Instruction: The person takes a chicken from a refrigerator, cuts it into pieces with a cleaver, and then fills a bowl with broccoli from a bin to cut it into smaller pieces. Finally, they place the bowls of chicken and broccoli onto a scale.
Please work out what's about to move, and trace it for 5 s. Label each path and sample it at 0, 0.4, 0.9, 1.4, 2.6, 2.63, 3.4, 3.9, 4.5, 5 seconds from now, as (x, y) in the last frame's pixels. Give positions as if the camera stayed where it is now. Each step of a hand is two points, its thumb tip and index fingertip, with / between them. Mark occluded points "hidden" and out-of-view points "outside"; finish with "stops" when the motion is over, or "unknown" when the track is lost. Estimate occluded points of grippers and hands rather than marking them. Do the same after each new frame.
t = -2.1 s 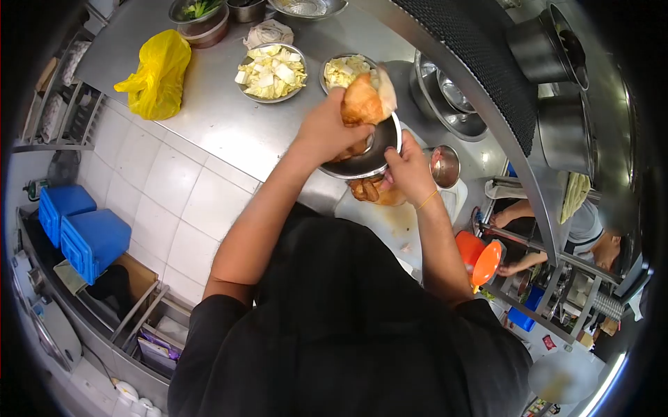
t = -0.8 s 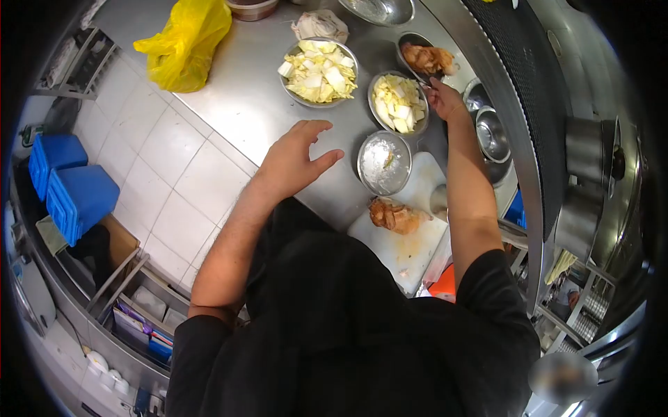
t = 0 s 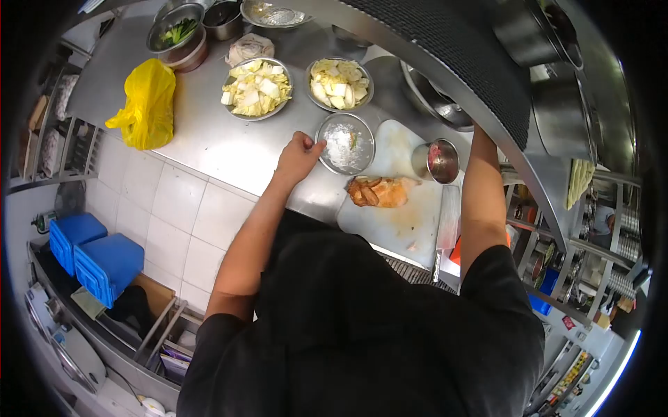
roast chicken piece: (340, 28) (339, 24) (348, 24) (354, 24) (347, 36) (346, 36) (356, 45) stops
small steel mixing bowl: hidden hidden hidden hidden hidden hidden hidden (498, 177) (448, 252) (443, 250)
left hand: (323, 144)/(307, 146) (297, 127)/(279, 129) (353, 14)/(336, 19) (345, 34)/(335, 30) (337, 36)/(339, 41) (335, 36)/(336, 41) (327, 148)/(318, 147) (433, 72)/(432, 75) (410, 85)/(400, 88) (400, 60)/(400, 55)
right hand: (468, 80)/(479, 84) (480, 68)/(492, 71) (468, 86)/(482, 89) (352, 23)/(370, 29) (421, 41)/(436, 35) (438, 48)/(455, 45) (495, 101)/(493, 103) (512, 192)/(509, 189) (450, 279)/(447, 278) (443, 278)/(441, 275)

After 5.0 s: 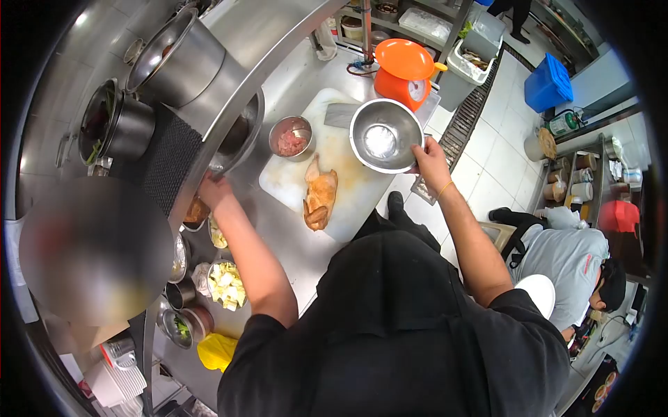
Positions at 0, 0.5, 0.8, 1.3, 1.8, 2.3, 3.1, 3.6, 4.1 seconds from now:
shallow steel dish with residue: hidden (221, 206) (227, 244) (229, 273) (247, 253) (257, 224) (458, 104) (512, 63) (535, 34)
large steel basin: (236, 136) (229, 219) (228, 256) (232, 283) (245, 262) (257, 232) (468, 96) (516, 60) (537, 36)
medium steel bowl: hidden (222, 206) (224, 242) (230, 267) (245, 248) (254, 222) (448, 107) (506, 61) (533, 35)
small steel mixing bowl: (386, 136) (361, 152) (358, 156) (358, 156) (358, 156) (358, 156) (555, 97) (579, 101) (553, 170)
steel pot of minced meat: (291, 138) (291, 138) (291, 138) (296, 139) outside (278, 16) hidden hidden hidden
left hand: (206, 172)/(203, 170) (218, 278)/(212, 271) (230, 310)/(222, 308) (238, 338)/(228, 332) (240, 323)/(227, 312) (235, 295)/(227, 283) (425, 134)/(414, 119) (496, 58)/(489, 53) (523, 25)/(519, 21)
right hand: (410, 146)/(409, 145) (379, 132)/(384, 119) (322, 159)/(304, 144) (300, 143)/(306, 135) outside (376, 116)/(392, 112) (565, 111)/(560, 109) (582, 120)/(580, 121) (550, 180)/(550, 183)

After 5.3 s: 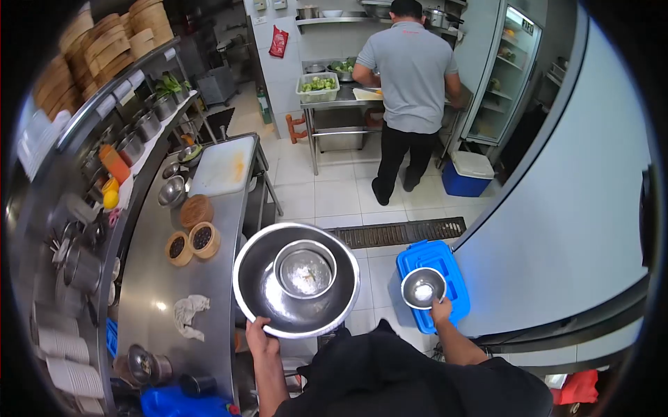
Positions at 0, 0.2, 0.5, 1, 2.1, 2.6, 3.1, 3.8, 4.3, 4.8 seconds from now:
shallow steel dish with residue: (306, 273) (304, 212) (312, 161) (305, 109) (351, 57) (348, 61) stops
large steel basin: (296, 279) (296, 219) (304, 165) (301, 108) (349, 57) stops
medium steel bowl: (305, 269) (304, 208) (311, 157) (305, 105) (351, 55) (348, 59) stops
small steel mixing bowl: (424, 288) (424, 274) (407, 231) (369, 152) (392, 81) (384, 81) (361, 65) (292, 88) (298, 88) (317, 83)
handful of broccoli florets: hidden hidden hidden hidden hidden hidden hidden hidden (322, 79) (320, 63)
left hand: (268, 320)/(261, 307) (266, 260)/(259, 250) (275, 199)/(270, 193) (277, 131)/(275, 129) (337, 60)/(336, 60) (334, 66)/(334, 67) (350, 61)/(348, 68) (287, 82)/(288, 90) (291, 83)/(291, 91) (310, 80)/(312, 88)
right hand: (434, 297)/(433, 297) (434, 285)/(435, 285) (417, 238)/(420, 240) (381, 159)/(384, 162) (399, 88)/(398, 89) (393, 86)/(392, 87) (370, 71)/(369, 73) (328, 86)/(319, 79) (326, 85)/(320, 81) (322, 66)/(317, 63)

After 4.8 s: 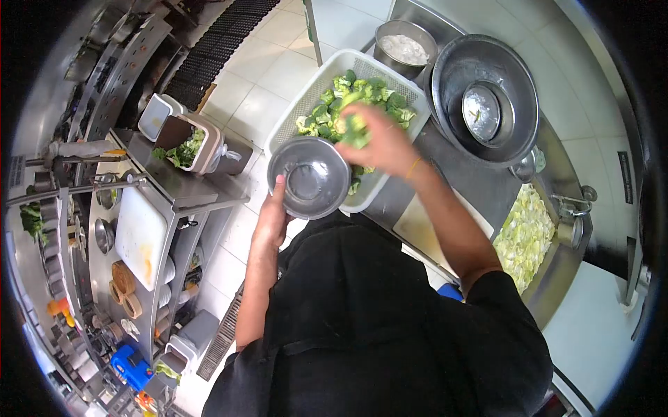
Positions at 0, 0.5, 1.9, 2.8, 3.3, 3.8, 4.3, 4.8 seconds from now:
small steel mixing bowl: (309, 177) (302, 187) (292, 218) (278, 206) (256, 217) (265, 210) (389, 240) (405, 193)
handful of broccoli florets: (354, 126) (300, 190) (291, 222) hidden hidden hidden (390, 241) (403, 191)
large broccoli floret: hidden hidden (382, 110) (263, 228) (254, 233) (253, 202) (444, 199) (451, 227)
left hand: (278, 178)/(291, 180) (269, 196)/(289, 190) (265, 233)/(279, 222) (249, 222)/(268, 207) (233, 236)/(250, 221) (237, 227)/(260, 216) (369, 232)/(370, 230) (391, 203)/(389, 200)
right hand: (342, 151)/(345, 116) (381, 125)/(372, 94) (380, 121)/(389, 97) (274, 211)/(266, 194) (254, 203)/(242, 195) (261, 204)/(251, 188) (452, 193)/(442, 199) (457, 240)/(468, 232)

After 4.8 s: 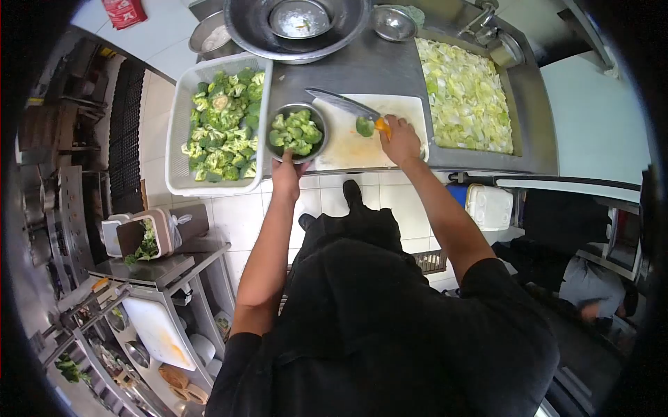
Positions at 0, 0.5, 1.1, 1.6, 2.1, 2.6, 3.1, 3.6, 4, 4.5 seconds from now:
small steel mixing bowl: (296, 132) (296, 128) (296, 128) (296, 128) (296, 128) (296, 128) (296, 128) (297, 128) (299, 131) (221, 263)
knife with orange handle: (355, 108) (364, 103) (376, 124) (376, 129) (365, 126) (379, 103) (388, 119) stops
handful of broccoli florets: (294, 132) (296, 128) (296, 128) (296, 128) (296, 128) (296, 128) (296, 128) (297, 129) (299, 130) (222, 260)
left hand: (288, 150)/(290, 149) (352, 129)/(354, 112) (370, 133)/(365, 125) (368, 136)/(364, 127) (366, 137)/(362, 131) (376, 136)/(364, 121) (306, 141)/(292, 129) (290, 137)/(277, 131) (237, 163)/(214, 158) (247, 341)/(243, 339)
right hand: (380, 132)/(386, 117) (394, 131)/(394, 118) (403, 153)/(408, 146) (402, 160)/(408, 153) (390, 156)/(394, 151) (407, 136)/(409, 125) (348, 125)/(350, 109) (313, 125)/(317, 119) (323, 129)/(322, 123) (239, 250)/(232, 242)

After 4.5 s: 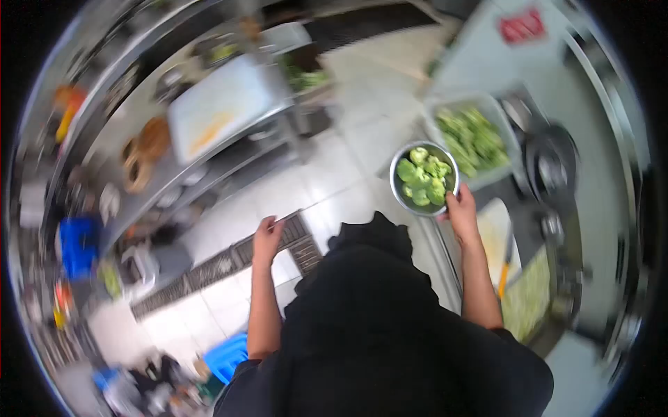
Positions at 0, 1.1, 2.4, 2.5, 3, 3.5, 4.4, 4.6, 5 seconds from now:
small steel mixing bowl: (424, 178) (125, 289) (70, 314) (65, 308) (58, 286) (59, 284) (59, 284) (59, 284) (53, 286)
handful of broccoli florets: (424, 178) (126, 290) (70, 314) (65, 307) (58, 285) (59, 284) (59, 284) (59, 284) (53, 286)
left hand: (283, 222)/(275, 217) (247, 329)/(253, 328) (140, 354)/(142, 355) (137, 355)/(139, 356) (107, 356)/(109, 356) (103, 345)/(106, 346) (67, 311)/(64, 309) (62, 297)/(59, 294) (63, 296)/(62, 291)
right hand: (447, 193)/(445, 186) (120, 276)/(120, 275) (68, 311)/(68, 309) (64, 306)/(64, 305) (57, 287)/(58, 285) (59, 286)/(61, 285) (57, 289)/(60, 288) (58, 286)/(61, 286) (53, 288)/(53, 285)

